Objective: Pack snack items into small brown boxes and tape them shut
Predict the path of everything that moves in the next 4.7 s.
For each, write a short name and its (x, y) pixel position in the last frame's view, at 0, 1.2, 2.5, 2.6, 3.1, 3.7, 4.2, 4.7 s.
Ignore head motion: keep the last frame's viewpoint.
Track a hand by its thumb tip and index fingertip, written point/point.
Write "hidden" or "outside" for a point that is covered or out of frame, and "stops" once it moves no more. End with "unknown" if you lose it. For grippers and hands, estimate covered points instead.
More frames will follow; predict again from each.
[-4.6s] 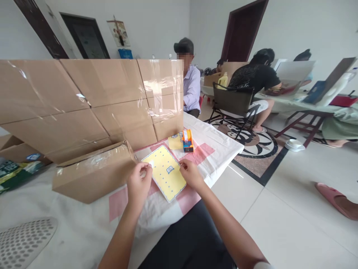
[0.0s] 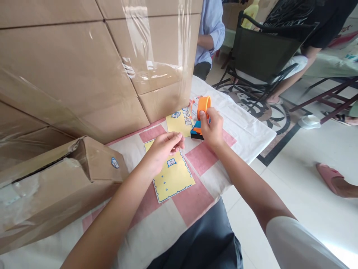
orange and blue tape dispenser: (202, 118) (190, 121) (194, 117) (193, 117) (188, 111) (184, 114) (193, 110) (187, 118)
left hand: (185, 134)/(182, 144) (167, 115)/(166, 128) (202, 133)/(194, 140) (203, 134)/(195, 141) (204, 139)/(196, 149) (204, 141)/(197, 152) (199, 138)/(200, 143) (201, 141)/(202, 141)
right hand: (202, 110)/(206, 121) (189, 122)/(191, 129) (197, 112)/(196, 123) (198, 113)/(197, 123) (199, 112)/(201, 125) (198, 112)/(195, 123) (201, 111)/(200, 122) (200, 110)/(195, 117)

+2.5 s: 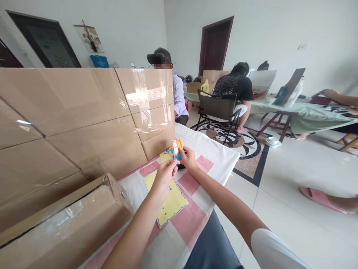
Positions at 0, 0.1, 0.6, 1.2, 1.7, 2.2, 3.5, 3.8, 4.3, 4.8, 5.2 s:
left hand: (181, 157)/(179, 164) (181, 158)/(180, 164) (183, 161)/(181, 169) (184, 162)/(182, 170) (180, 160)/(183, 164) (182, 162)/(184, 163) (170, 158)/(169, 159) (169, 157)/(167, 161) stops
right hand: (179, 147)/(180, 154) (180, 147)/(182, 154) (180, 147)/(184, 155) (180, 147)/(180, 154) (181, 146)/(183, 153) (181, 145)/(179, 151) (180, 145)/(180, 148) (182, 143)/(180, 147) (183, 142)/(180, 147) (183, 143)/(181, 147) (184, 143)/(182, 149)

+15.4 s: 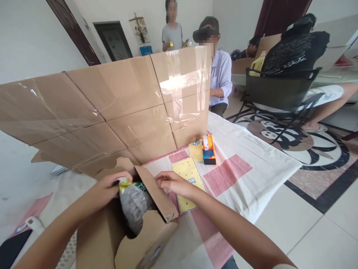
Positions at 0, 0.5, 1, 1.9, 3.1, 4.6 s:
small brown cardboard box: (129, 224) (132, 225) (122, 232) (131, 216) (127, 227) (125, 228)
left hand: (124, 185)/(129, 185) (121, 192)/(133, 186) unknown
right hand: (158, 187)/(153, 184) (159, 177)/(160, 172) (154, 187)/(146, 172) (144, 206)/(130, 200) outside/(122, 239) (137, 245)/(125, 228)

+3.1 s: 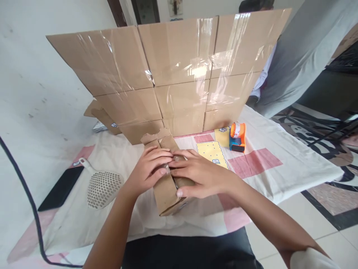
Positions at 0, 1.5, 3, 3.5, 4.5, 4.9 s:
small brown cardboard box: (171, 178) (169, 178) hidden (154, 168) (157, 169) (157, 169)
yellow dotted sticker sheet: (213, 158) (213, 158) (205, 164) (208, 170) (215, 187) (215, 187)
yellow tape roll: hidden hidden (217, 139) (217, 139) (216, 140) (218, 154)
left hand: (164, 164)/(169, 161) (150, 143)/(157, 136) unknown
right hand: (174, 201)/(170, 184) (190, 188)/(171, 177) (214, 166)/(217, 171) (218, 170)/(217, 168) (222, 145)/(219, 144) (234, 145)/(228, 154)

